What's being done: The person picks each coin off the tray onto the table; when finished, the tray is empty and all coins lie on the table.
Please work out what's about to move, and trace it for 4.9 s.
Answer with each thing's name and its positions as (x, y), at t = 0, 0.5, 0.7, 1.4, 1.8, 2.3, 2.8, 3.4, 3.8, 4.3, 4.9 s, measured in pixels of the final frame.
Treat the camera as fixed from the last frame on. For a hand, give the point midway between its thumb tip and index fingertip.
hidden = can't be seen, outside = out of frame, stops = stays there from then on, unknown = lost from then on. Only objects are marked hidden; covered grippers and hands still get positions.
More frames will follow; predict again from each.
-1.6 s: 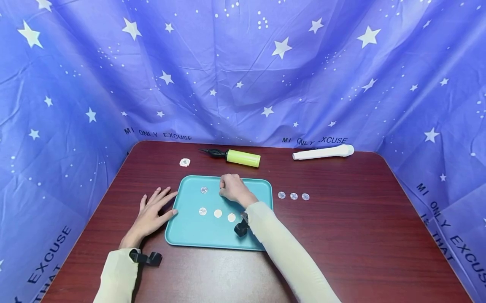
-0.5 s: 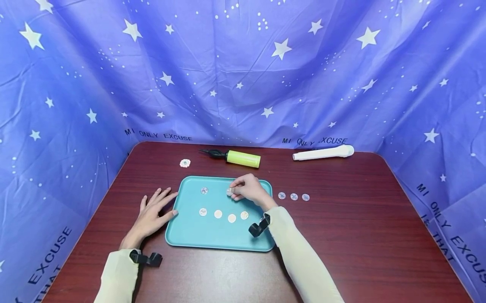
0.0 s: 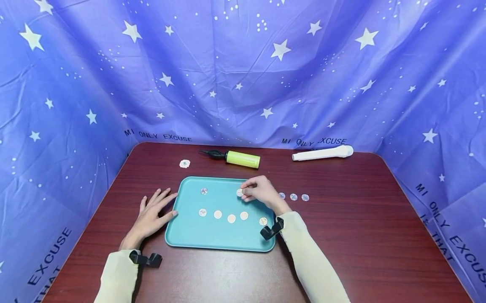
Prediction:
silver coin: (240, 193) (260, 192) (266, 192) (291, 191) (301, 193) (312, 194) (318, 197) stops
right hand: (244, 190) (265, 191) (271, 191) (298, 190) (307, 192) (320, 194) (325, 196) (326, 196) (326, 196) (322, 189) (284, 186)

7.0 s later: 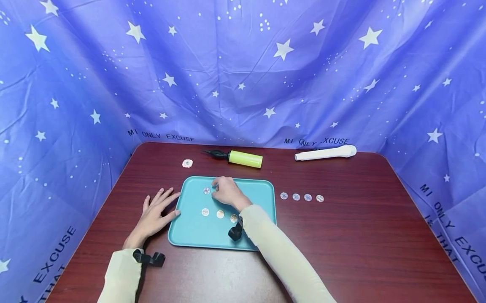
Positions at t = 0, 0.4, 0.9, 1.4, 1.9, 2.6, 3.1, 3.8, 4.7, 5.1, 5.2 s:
silver coin: (207, 191) (207, 191) hidden hidden hidden hidden (214, 195) (233, 193) (263, 193) (277, 194) (282, 194)
right hand: (214, 189) (210, 191) (208, 191) (206, 191) (208, 189) (212, 192) (216, 193) (236, 190) (267, 191) (283, 192) (288, 193)

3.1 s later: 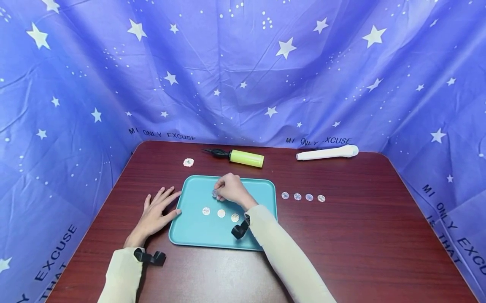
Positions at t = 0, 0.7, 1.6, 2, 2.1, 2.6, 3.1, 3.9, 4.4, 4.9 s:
silver coin: (215, 194) (234, 192) (264, 193) (279, 194) (283, 193) (304, 195) (318, 195) (334, 198) stops
right hand: (217, 192) (238, 190) (269, 191) (285, 192) (289, 193) (311, 194) (324, 194) (340, 197) stops

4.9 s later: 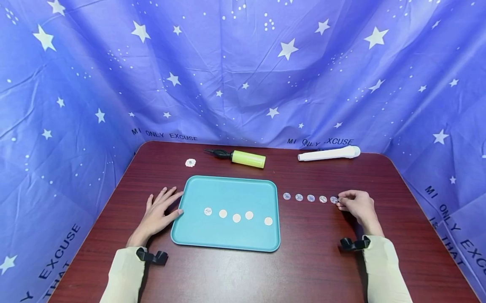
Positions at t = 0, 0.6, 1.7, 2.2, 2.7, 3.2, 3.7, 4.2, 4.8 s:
right hand: (344, 198) (344, 198) (309, 196) (280, 211) (268, 219) (270, 222) (273, 220) (272, 222) (269, 221)

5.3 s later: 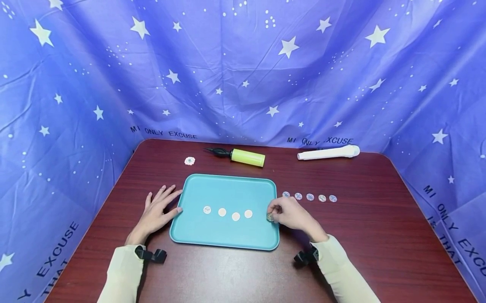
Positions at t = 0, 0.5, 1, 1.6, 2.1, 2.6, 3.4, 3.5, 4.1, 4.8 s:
pale gold coin: (270, 217) (273, 216) (284, 215) (288, 212) (288, 213) (287, 214) hidden hidden hidden (286, 213)
right hand: (274, 216) (278, 215) (289, 214) (294, 213) (295, 212) (295, 212) (275, 205) (271, 205) (254, 212) (252, 216)

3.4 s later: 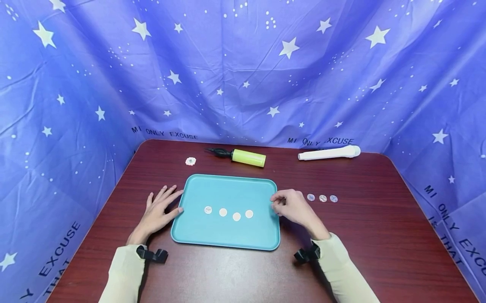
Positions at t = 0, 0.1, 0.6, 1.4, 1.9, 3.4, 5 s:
pale gold coin: (249, 214) (249, 214) (249, 214) hidden hidden (251, 211) (276, 210)
right hand: (276, 205) (272, 205) (254, 212) (253, 216) (254, 217) (252, 212) (280, 208)

